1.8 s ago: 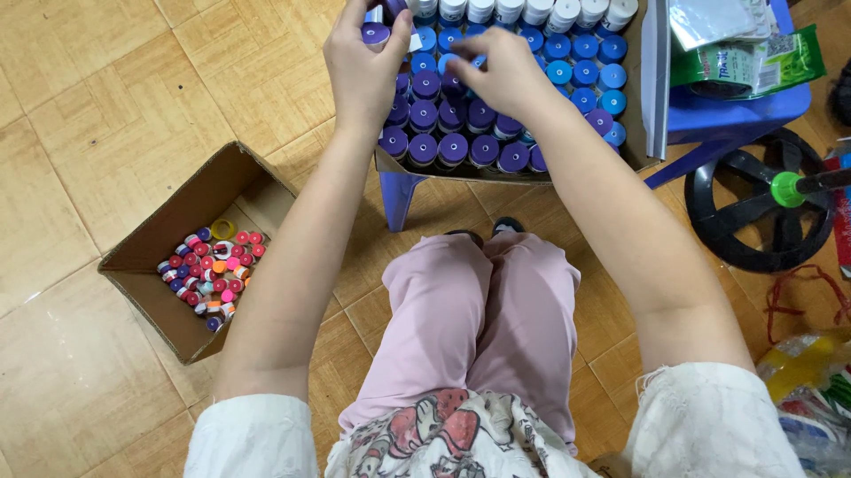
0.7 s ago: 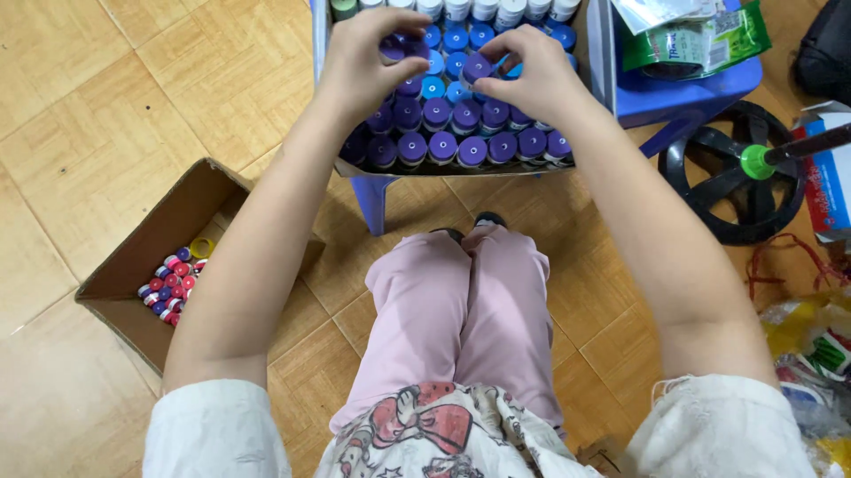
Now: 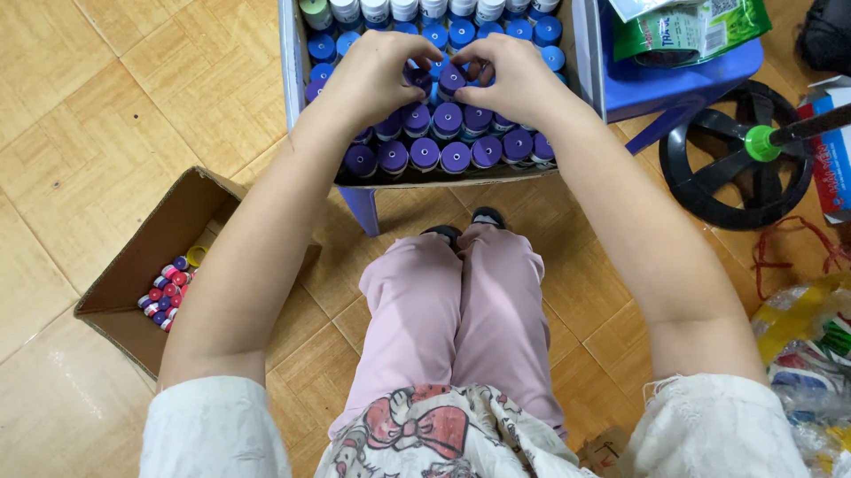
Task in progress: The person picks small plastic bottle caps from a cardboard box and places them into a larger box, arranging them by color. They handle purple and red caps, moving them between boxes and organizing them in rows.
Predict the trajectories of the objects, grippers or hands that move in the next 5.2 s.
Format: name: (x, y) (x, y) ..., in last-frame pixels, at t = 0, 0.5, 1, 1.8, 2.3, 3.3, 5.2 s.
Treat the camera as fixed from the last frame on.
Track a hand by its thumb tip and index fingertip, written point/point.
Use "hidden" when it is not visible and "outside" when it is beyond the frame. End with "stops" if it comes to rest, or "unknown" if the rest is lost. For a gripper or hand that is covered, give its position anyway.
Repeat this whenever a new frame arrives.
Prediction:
purple cap with white label: hidden hidden (407, 42) (454, 21) (474, 43) (464, 85) hidden
left hand: (421, 95)/(438, 56) (416, 95)/(437, 55) (432, 69)/(440, 26) (449, 37)/outside (444, 40)/(450, 2) (436, 74)/(450, 57) (111, 342)/(89, 331)
right hand: (457, 99)/(456, 61) (460, 98)/(453, 67) (459, 73)/(451, 49) (459, 47)/outside (479, 40)/(479, 26) (470, 80)/(471, 71) (290, 192)/(319, 194)

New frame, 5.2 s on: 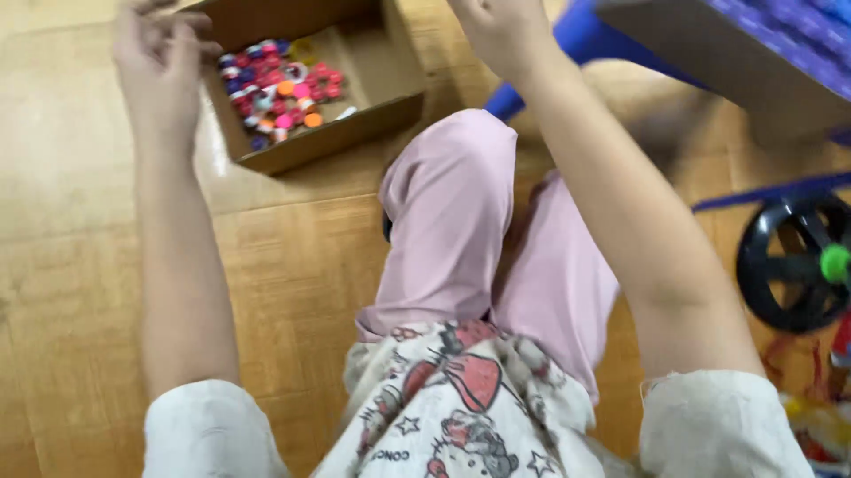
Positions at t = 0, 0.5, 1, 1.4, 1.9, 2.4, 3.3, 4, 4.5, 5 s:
purple cap with white label: hidden (190, 76) (190, 76) (190, 76) (205, 84) (218, 91) (244, 68) (499, 70) (749, 20) (701, 33)
purple cap with white label: hidden (209, 62) (209, 62) hidden hidden hidden (276, 75) (525, 88) (774, 44) (765, 30)
purple cap with white label: hidden hidden hidden hidden hidden hidden (234, 114) (465, 23) outside outside
purple cap with white label: hidden hidden hidden hidden hidden hidden hidden (440, 21) outside hidden
purple cap with white label: hidden hidden hidden hidden hidden hidden hidden (437, 60) outside hidden
left hand: (183, 25)/outside (211, 150)/(199, 140) (229, 148)/(215, 127) (236, 129)/(219, 119) (270, 133)/(252, 127) (205, 106)/(189, 105) (245, 103)/(232, 105) (449, 17)/(462, 1) outside outside
right hand: outside/(476, 11) (331, 93)/(327, 69) (269, 107)/(247, 90) (266, 107)/(260, 96) (246, 117)/(230, 101) (251, 115)/(242, 100) (272, 95)/(264, 74) (486, 98)/(500, 51) (722, 34)/outside (683, 56)/(702, 19)

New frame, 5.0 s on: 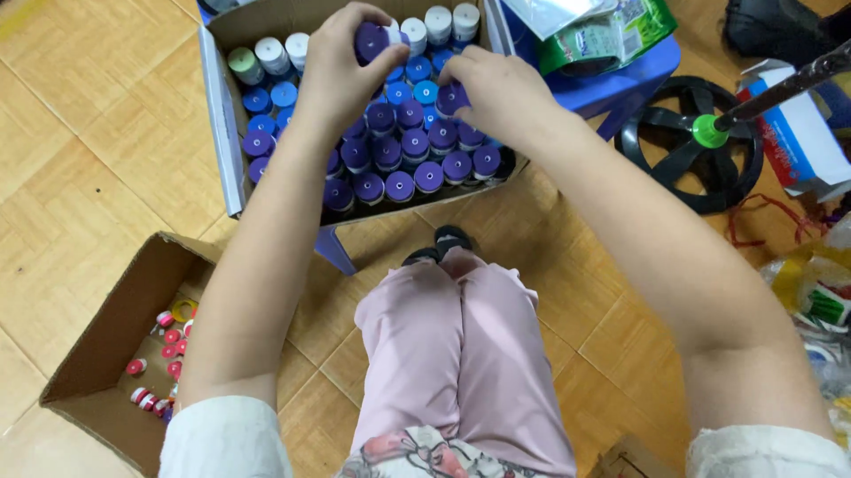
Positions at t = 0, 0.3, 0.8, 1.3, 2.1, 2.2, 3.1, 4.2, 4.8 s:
purple cap with white label: (484, 76) (477, 72) (467, 66) (469, 55) (471, 87) (468, 89) (468, 96) (468, 96) hidden
purple cap with white label: (376, 42) (383, 54) (383, 54) (386, 56) (393, 57) (394, 58) (395, 54) (498, 82) (494, 88)
left hand: (405, 50)/(382, 25) (408, 68)/(389, 32) (410, 66)/(389, 34) (411, 68)/(388, 37) (415, 70)/(395, 39) (417, 70)/(396, 39) (418, 66)/(395, 27) (417, 73)/(422, 54) (469, 110)/(475, 89)
right hand: (460, 116)/(447, 85) (455, 117)/(438, 84) (442, 95)/(436, 64) (472, 49)/(452, 28) (474, 102)/(465, 70) (468, 104)/(465, 71) (448, 66)/(447, 39) (498, 97)/(500, 71) (508, 100)/(500, 78)

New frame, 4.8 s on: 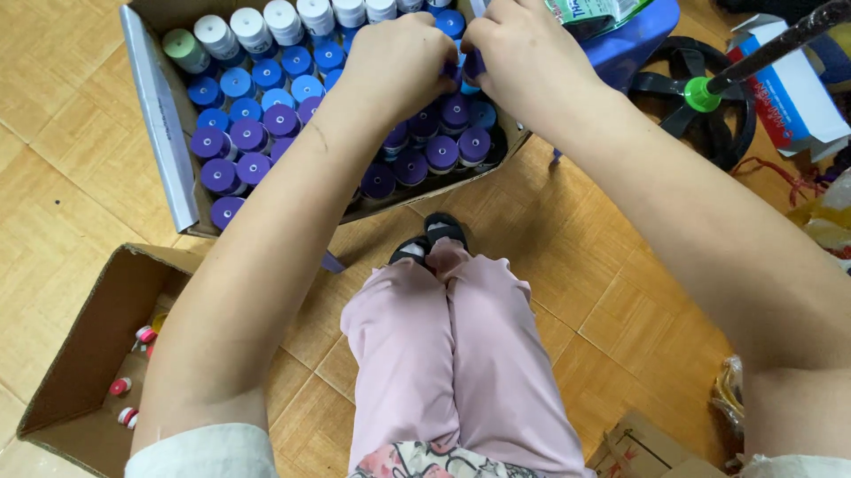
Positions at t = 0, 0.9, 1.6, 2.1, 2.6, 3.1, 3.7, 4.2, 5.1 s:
purple cap with white label: (473, 64) hidden (460, 95) stops
purple cap with white label: hidden hidden (425, 14) (454, 21) (479, 55) (475, 74) hidden hidden (506, 84)
purple cap with white label: hidden hidden (405, 78) (406, 63) hidden hidden hidden hidden (213, 121)
left hand: (448, 91)/(452, 66) (442, 92)/(449, 66) (448, 15)/(456, 1) outside (446, 96)/(458, 69) (447, 96)/(452, 72) (445, 96)/(450, 71) (445, 99)/(451, 71) (92, 62)/(177, 51)
right hand: (491, 76)/(480, 52) (489, 91)/(496, 84) (476, 86)/(463, 41) (462, 55)/outside (489, 72)/(481, 41) (488, 61)/(487, 54) (491, 63)/(479, 58) (489, 63)/(492, 66) (234, 149)/(204, 102)

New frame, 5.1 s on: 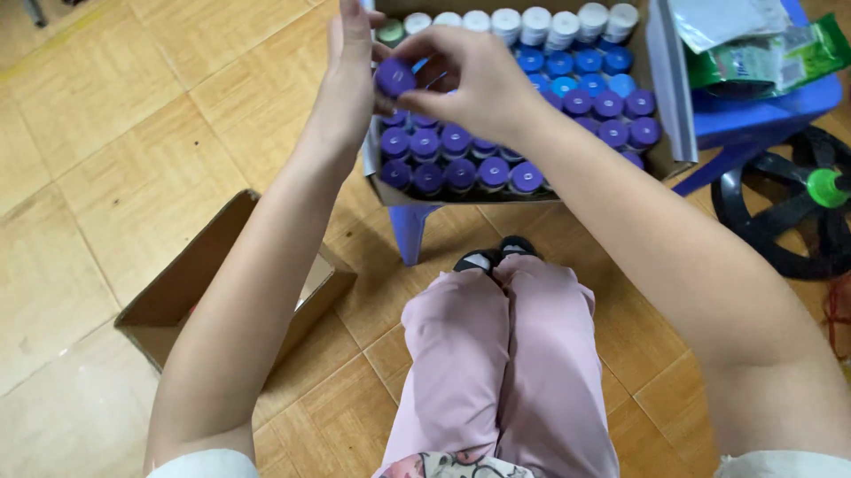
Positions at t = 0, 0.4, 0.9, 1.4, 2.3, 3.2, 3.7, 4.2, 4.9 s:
left hand: (341, 7)/(378, 18) (264, 140)/(292, 129) (253, 338)/(265, 324) (174, 437)/(190, 417) (223, 411)/(209, 402) (223, 399)/(212, 403) (241, 399)/(219, 393) (242, 399)/(229, 395) (262, 410)/(248, 403)
right hand: (404, 104)/(396, 60) (407, 88)/(407, 55) (426, 93)/(422, 75) unknown

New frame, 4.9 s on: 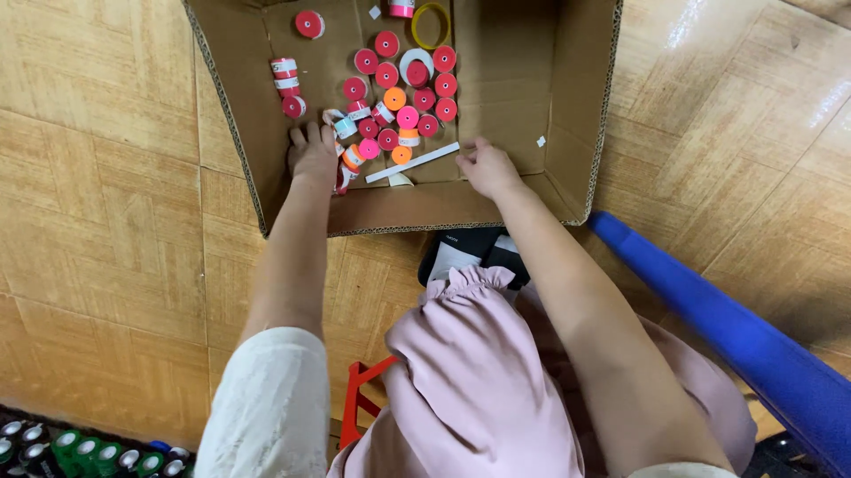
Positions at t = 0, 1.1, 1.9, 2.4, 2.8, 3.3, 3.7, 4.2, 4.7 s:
purple cap with white label: hidden (336, 147) (511, 140) outside hidden outside outside outside hidden
purple cap with white label: hidden hidden (522, 106) outside hidden hidden hidden hidden hidden
mint green cap with white label: (344, 127) (344, 127) (365, 141) (773, 194) hidden outside hidden hidden hidden
left hand: (328, 152)/(323, 129) (335, 163)/(333, 128) (375, 145)/(364, 126) (711, 198)/(754, 133) unknown
right hand: (458, 160)/(469, 145) (447, 143)/(455, 135) (538, 69)/(518, 81) outside unknown

